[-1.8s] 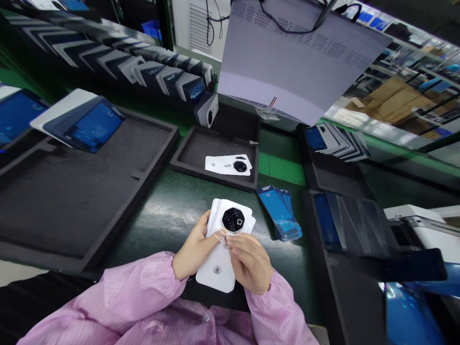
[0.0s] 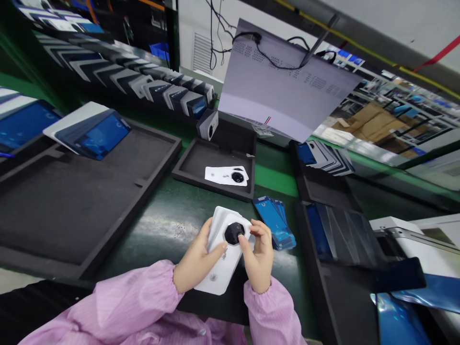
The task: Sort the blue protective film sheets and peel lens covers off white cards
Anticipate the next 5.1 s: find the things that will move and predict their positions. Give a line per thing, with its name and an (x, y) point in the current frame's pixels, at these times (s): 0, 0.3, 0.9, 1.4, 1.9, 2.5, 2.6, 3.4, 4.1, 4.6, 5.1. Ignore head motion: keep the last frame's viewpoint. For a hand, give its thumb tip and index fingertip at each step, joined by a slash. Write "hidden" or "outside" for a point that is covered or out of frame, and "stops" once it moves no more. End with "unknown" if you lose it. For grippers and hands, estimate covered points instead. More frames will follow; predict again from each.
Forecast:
stack of white phone-back cards: (224, 249) (228, 248) (222, 249) (220, 251) (220, 250) (221, 250) (222, 252) (218, 247) (223, 253) (217, 241) (219, 243)
left hand: (225, 240)/(219, 216) (227, 248)/(220, 220) (224, 236)/(219, 216) (224, 235)/(221, 219) (223, 235)/(218, 218) (224, 236)/(219, 218) (225, 237)/(219, 219) (219, 227)/(214, 212) (224, 236)/(215, 214) (218, 229)/(211, 211) (220, 229)/(214, 213)
right hand: (245, 236)/(250, 230) (247, 237)/(248, 239) (231, 260)/(235, 259) (231, 257)/(228, 257) (231, 257)/(225, 258) (236, 253)/(229, 254) (241, 248)/(236, 243) (245, 233)/(254, 221) (241, 235)/(238, 237) (225, 252)/(219, 252) (227, 250)/(221, 250)

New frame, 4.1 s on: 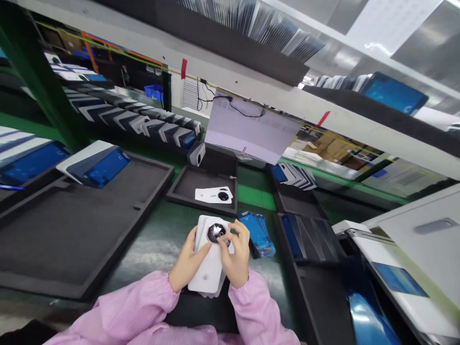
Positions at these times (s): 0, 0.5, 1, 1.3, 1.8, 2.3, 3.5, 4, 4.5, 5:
stack of white phone-back cards: (211, 255) (206, 247) (207, 248) (208, 249) (210, 252) (206, 251) (206, 249) (205, 249) (206, 251) (208, 252)
right hand: (224, 238)/(221, 240) (212, 255)/(207, 253) (214, 253)/(209, 252) (215, 251)/(210, 249) (217, 242)/(229, 222) (251, 231)/(259, 224) (214, 250)/(213, 246) (215, 249)/(212, 245) (220, 243)/(214, 242) (219, 240)/(229, 221)

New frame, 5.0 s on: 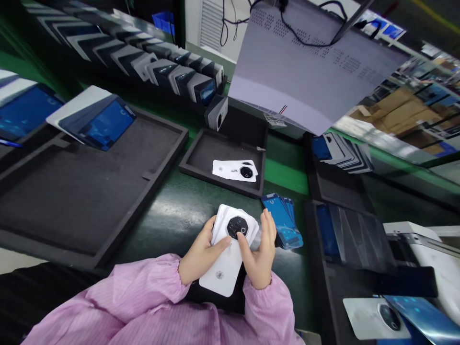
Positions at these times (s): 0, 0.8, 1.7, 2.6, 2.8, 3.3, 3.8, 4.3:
left hand: (232, 236)/(227, 217) (231, 234)/(223, 215) (227, 232)/(222, 213) (229, 232)/(224, 215) (231, 236)/(226, 217) (223, 226)/(219, 210) (231, 242)/(226, 216) (232, 235)/(226, 216)
right hand: (241, 234)/(259, 215) (254, 230)/(259, 223) (234, 251)/(232, 252) (240, 243)/(236, 244) (243, 237)/(249, 228) (287, 231)/(299, 225) (252, 233)/(255, 230) (240, 249)/(236, 256)

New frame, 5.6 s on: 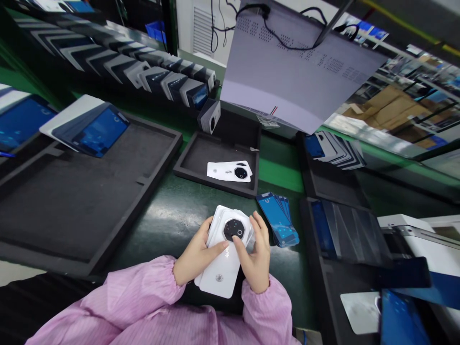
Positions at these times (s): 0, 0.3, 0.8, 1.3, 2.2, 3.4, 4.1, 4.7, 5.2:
stack of white phone-back cards: (225, 251) (218, 246) (209, 236) (227, 246) (220, 248) (220, 247) (213, 238) (227, 246) (218, 245)
white card with black lens: hidden (258, 243) (240, 250) hidden hidden hidden hidden hidden hidden
left hand: (228, 240)/(223, 218) (222, 230)/(218, 215) (210, 216)/(205, 204) (224, 241)/(220, 217) (221, 232)/(219, 215) (222, 232)/(219, 215) (211, 222)/(207, 206) (224, 243)/(221, 219) (220, 230)/(217, 214)
right hand: (237, 237)/(249, 218) (280, 232)/(297, 223) (252, 231)/(255, 221) (240, 232)/(244, 231) (229, 250)/(223, 250) (230, 248)/(225, 251) (272, 229)/(280, 221) (243, 232)/(243, 235) (225, 250)/(222, 252)

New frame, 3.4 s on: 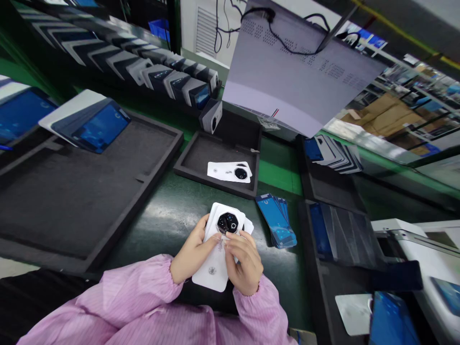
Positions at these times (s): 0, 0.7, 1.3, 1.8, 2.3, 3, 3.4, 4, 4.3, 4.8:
stack of white phone-back cards: (219, 246) (213, 238) (226, 246) (217, 244) (217, 245) (217, 245) (215, 245) (224, 249) (218, 249) (218, 250)
white card with black lens: hidden hidden hidden hidden hidden (251, 249) (241, 237) hidden hidden hidden
left hand: (221, 232)/(219, 215) (211, 221)/(207, 206) (223, 242)/(221, 219) (219, 230)/(217, 213) (220, 231)/(217, 213) (220, 231)/(217, 214) (219, 226)/(218, 213) (224, 242)/(226, 221) (221, 233)/(222, 216) (223, 232)/(224, 216)
right hand: (229, 248)/(224, 251) (271, 230)/(278, 222) (243, 232)/(243, 235) (224, 249)/(222, 252) (227, 250)/(224, 252) (266, 231)/(280, 219) (249, 229)/(258, 220) (241, 234)/(241, 237) (228, 249)/(224, 253) (230, 250)/(227, 251)

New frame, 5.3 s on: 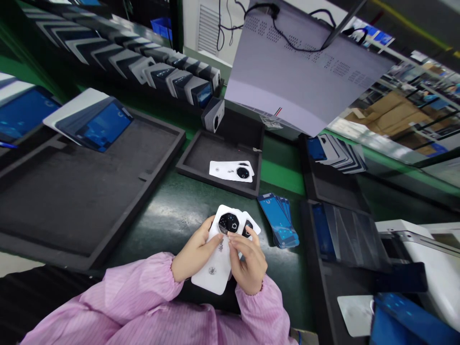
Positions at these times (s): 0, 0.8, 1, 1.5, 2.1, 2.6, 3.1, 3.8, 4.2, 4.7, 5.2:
stack of white phone-back cards: (220, 249) (216, 241) (212, 237) (225, 252) (221, 252) (220, 252) (219, 252) (222, 251) (219, 241) (215, 245) (226, 254)
white card with black lens: hidden (270, 237) (243, 245) hidden hidden hidden hidden hidden hidden hidden hidden
white card with black lens: hidden hidden hidden hidden hidden hidden hidden hidden (264, 244) (240, 241) hidden
left hand: (225, 233)/(225, 217) (218, 226)/(216, 210) (213, 218)/(210, 204) (227, 244)/(229, 224) (225, 235)/(226, 217) (225, 234)/(226, 217) (225, 234)/(226, 218) (230, 240)/(226, 219) (214, 220)/(213, 208) (217, 222)/(218, 212) (229, 247)/(230, 227)
right hand: (233, 245)/(229, 246) (298, 237)/(305, 233) (262, 228)/(267, 222) (240, 234)/(243, 234) (233, 249)/(230, 254) (230, 254)/(228, 257) (232, 253)/(230, 255) (234, 239)/(253, 218) (287, 234)/(299, 230) (249, 230)/(258, 224) (245, 235)/(245, 238)

